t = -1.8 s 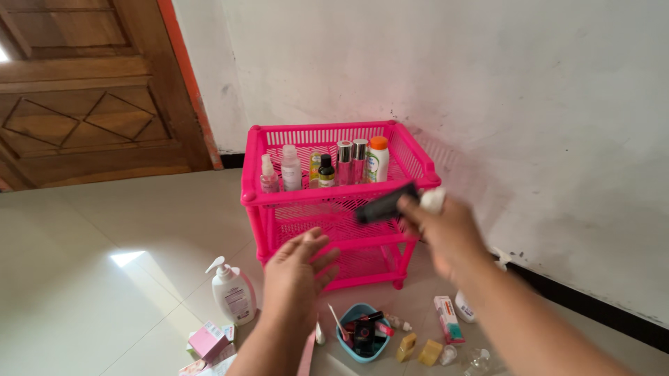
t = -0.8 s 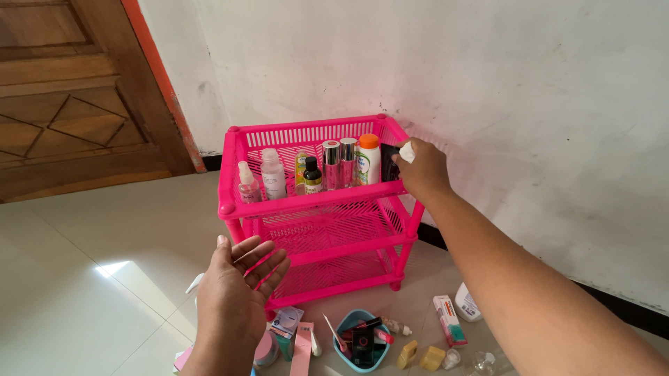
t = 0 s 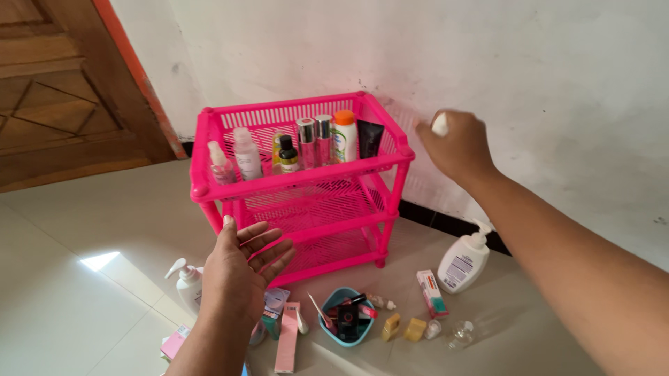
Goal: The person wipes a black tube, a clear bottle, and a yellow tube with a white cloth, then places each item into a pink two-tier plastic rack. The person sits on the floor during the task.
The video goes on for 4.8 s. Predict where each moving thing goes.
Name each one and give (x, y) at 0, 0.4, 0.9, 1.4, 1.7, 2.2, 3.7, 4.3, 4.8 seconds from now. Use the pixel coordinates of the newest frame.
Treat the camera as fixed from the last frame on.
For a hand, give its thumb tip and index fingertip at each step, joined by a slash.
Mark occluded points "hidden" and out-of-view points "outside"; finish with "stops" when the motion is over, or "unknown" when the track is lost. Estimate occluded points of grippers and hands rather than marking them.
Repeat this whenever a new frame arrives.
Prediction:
clear bottle with white cap: (461, 335) (461, 335) (459, 341) (446, 306) (352, 289) (320, 280) (309, 271) (310, 277) (297, 256)
white cloth: (440, 125) (446, 266) (439, 272) (432, 277) (395, 217) (411, 254) (338, 248) (325, 253) (315, 270)
left hand: (225, 219)/(265, 226) (256, 221)/(292, 233) (261, 223)/(294, 233) (298, 250)/(302, 241) (352, 266)/(349, 253) (298, 249)/(331, 261) (281, 246)/(304, 244) (275, 244)/(304, 239) (272, 234)/(290, 241)
right hand: (419, 129)/(436, 143) (447, 282)/(448, 268) (463, 334)/(455, 319) (445, 290)/(436, 270) (376, 248)/(378, 248) (420, 233)/(387, 242) (342, 263)/(335, 240) (343, 276)/(323, 254) (335, 288)/(315, 268)

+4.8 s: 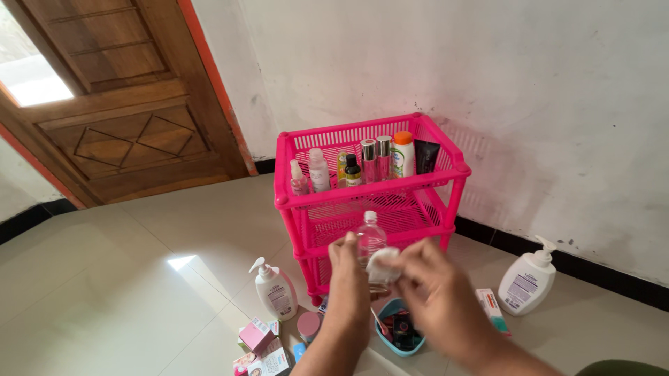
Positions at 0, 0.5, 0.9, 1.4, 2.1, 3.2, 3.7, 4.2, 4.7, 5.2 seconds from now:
clear bottle with white cap: (371, 249) (384, 259) (362, 244) (372, 258) (357, 255) (381, 268) (347, 257) (370, 265) (371, 268) (375, 276)
white cloth: (384, 264) (399, 241) (378, 265) (393, 248) (364, 285) (408, 249) (375, 283) (392, 257) (396, 253) (402, 247)
left hand: (346, 233)/(358, 242) (359, 235)/(375, 246) (342, 226)/(355, 237) (354, 238)/(372, 244) (327, 235)/(356, 244) (364, 234)/(383, 250) (320, 226)/(343, 236) (355, 230)/(374, 248) (355, 231)/(376, 250) (355, 226)/(380, 246)
right hand: (401, 281)/(384, 262) (412, 255)/(399, 237) (396, 282)/(380, 263) (398, 260)/(388, 242) (382, 301)/(362, 280) (400, 253)/(396, 239) (374, 292)/(371, 277) (395, 258)/(387, 254) (393, 257)/(388, 244) (408, 248)/(396, 240)

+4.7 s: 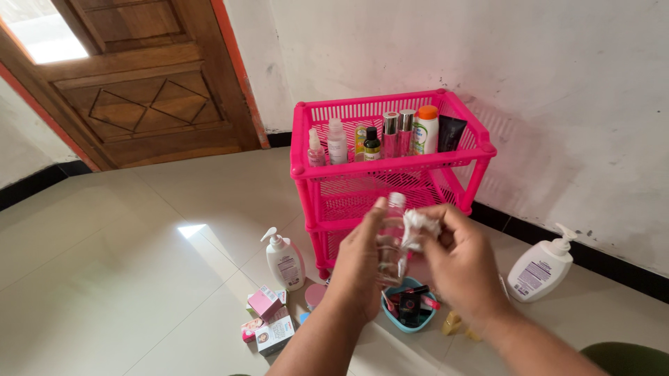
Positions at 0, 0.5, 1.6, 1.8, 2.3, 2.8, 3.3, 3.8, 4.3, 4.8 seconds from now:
clear bottle with white cap: (392, 241) (396, 249) (391, 244) (370, 224) (379, 220) (363, 223) (350, 228) (379, 221) (373, 222) (395, 238)
white cloth: (419, 228) (425, 222) (400, 222) (377, 246) (398, 241) (393, 243) (377, 261) (399, 232) (389, 246) (407, 222)
left hand: (378, 203)/(397, 224) (379, 196)/(403, 220) (362, 206)/(383, 230) (337, 201)/(367, 210) (371, 201)/(383, 197) (334, 195)/(383, 199) (315, 210)/(347, 216) (356, 204)/(381, 206) (346, 199)/(377, 204) (356, 203)/(396, 233)
right hand: (415, 231)/(411, 218) (430, 224)/(418, 216) (411, 244)/(393, 217) (389, 278)/(371, 250) (404, 246)/(392, 223) (401, 250)/(389, 232) (388, 272)/(379, 259) (407, 241)/(397, 223) (400, 261)/(388, 248) (418, 249)/(399, 225)

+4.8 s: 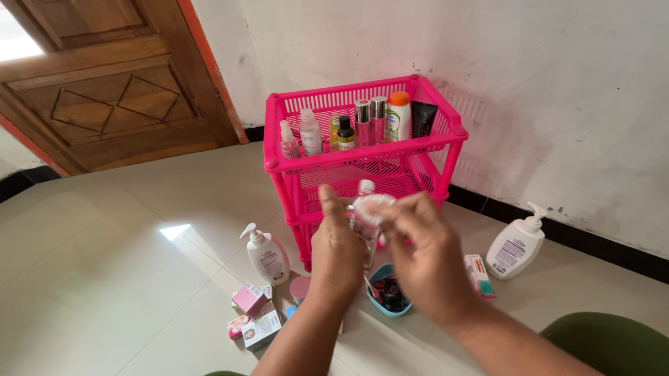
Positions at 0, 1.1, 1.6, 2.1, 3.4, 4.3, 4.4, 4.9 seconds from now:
clear bottle with white cap: (365, 226) (345, 208) (351, 218) (366, 233) (360, 225) (368, 225) (358, 220) (358, 229)
white cloth: (373, 208) (355, 225) (373, 227) (388, 211) (369, 214) (384, 214) (376, 222) (382, 213)
left hand: (323, 193)/(367, 220) (299, 188)/(348, 197) (329, 185)/(358, 197) (338, 197)/(374, 216) (337, 187)/(364, 214) (354, 191)/(373, 205) (336, 189)/(360, 200) (333, 191)/(366, 209)
right hand: (385, 234)/(365, 212) (361, 247)/(346, 230) (374, 235)/(364, 222) (386, 211)/(377, 198) (376, 225)/(363, 212) (385, 214)/(381, 208) (376, 221)/(372, 218) (378, 215)/(375, 207)

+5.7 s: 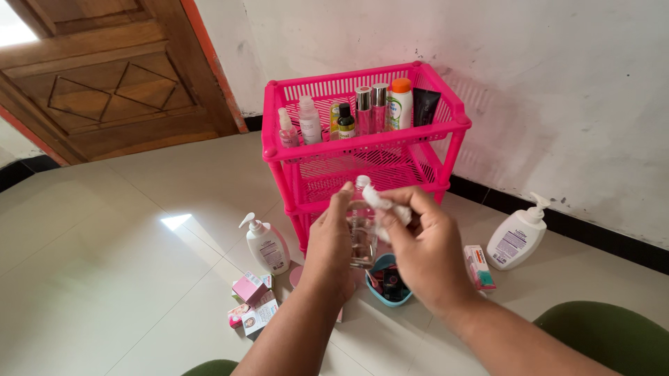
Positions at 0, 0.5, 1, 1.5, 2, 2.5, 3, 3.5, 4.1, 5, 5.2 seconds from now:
clear bottle with white cap: (362, 226) (343, 213) (365, 226) (343, 210) (352, 216) (343, 214) (331, 206) (347, 212) (366, 224) (375, 212) (378, 199)
white cloth: (386, 208) (371, 244) (391, 207) (357, 232) (355, 212) (348, 209) (335, 230) (353, 217) (383, 189) (391, 192) (377, 209)
left hand: (346, 184)/(367, 197) (318, 179)/(347, 188) (352, 184)/(372, 197) (318, 178)/(346, 191) (327, 180)/(352, 187) (323, 175)/(347, 186) (309, 176)/(331, 189) (329, 174)/(349, 185) (362, 174)/(380, 200) (362, 173)/(358, 204) (368, 179)/(357, 206)
right hand: (380, 213)/(378, 206) (369, 238)/(366, 240) (386, 205)/(384, 199) (360, 242)/(359, 231) (363, 222)/(354, 211) (358, 216)/(347, 204) (352, 240)/(335, 232) (363, 227)/(349, 215) (393, 188)/(383, 186) (385, 195)/(381, 183) (371, 222)/(366, 213)

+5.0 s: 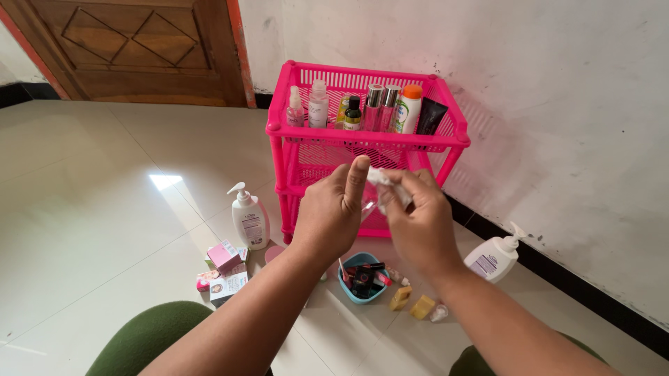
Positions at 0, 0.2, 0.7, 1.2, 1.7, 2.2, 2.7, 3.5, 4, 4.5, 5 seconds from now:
clear bottle with white cap: (367, 204) (373, 192) (360, 214) (334, 187) (353, 181) (328, 175) (369, 202) (350, 186) (355, 202) (363, 204) (380, 237)
white cloth: (387, 188) (370, 201) (389, 185) (357, 213) (359, 236) (386, 211) (381, 185) (358, 204) (367, 195) (378, 189) (390, 205)
left hand: (363, 163)/(352, 195) (367, 170)/(351, 196) (341, 157)/(363, 202) (322, 156)/(339, 168) (334, 152)/(353, 163) (327, 144)/(325, 162) (350, 164)/(368, 180) (331, 159)/(343, 186) (344, 166)/(349, 186) (347, 166)/(364, 194) (381, 195)/(366, 220)
right hand: (380, 189)/(379, 177) (362, 212)/(359, 202) (391, 190)/(384, 173) (358, 213)/(351, 198) (359, 216)/(344, 209) (387, 199)/(377, 203) (388, 198)/(378, 171) (365, 219)/(354, 199) (373, 209)/(364, 185) (378, 200)/(375, 180) (394, 206)/(382, 199)

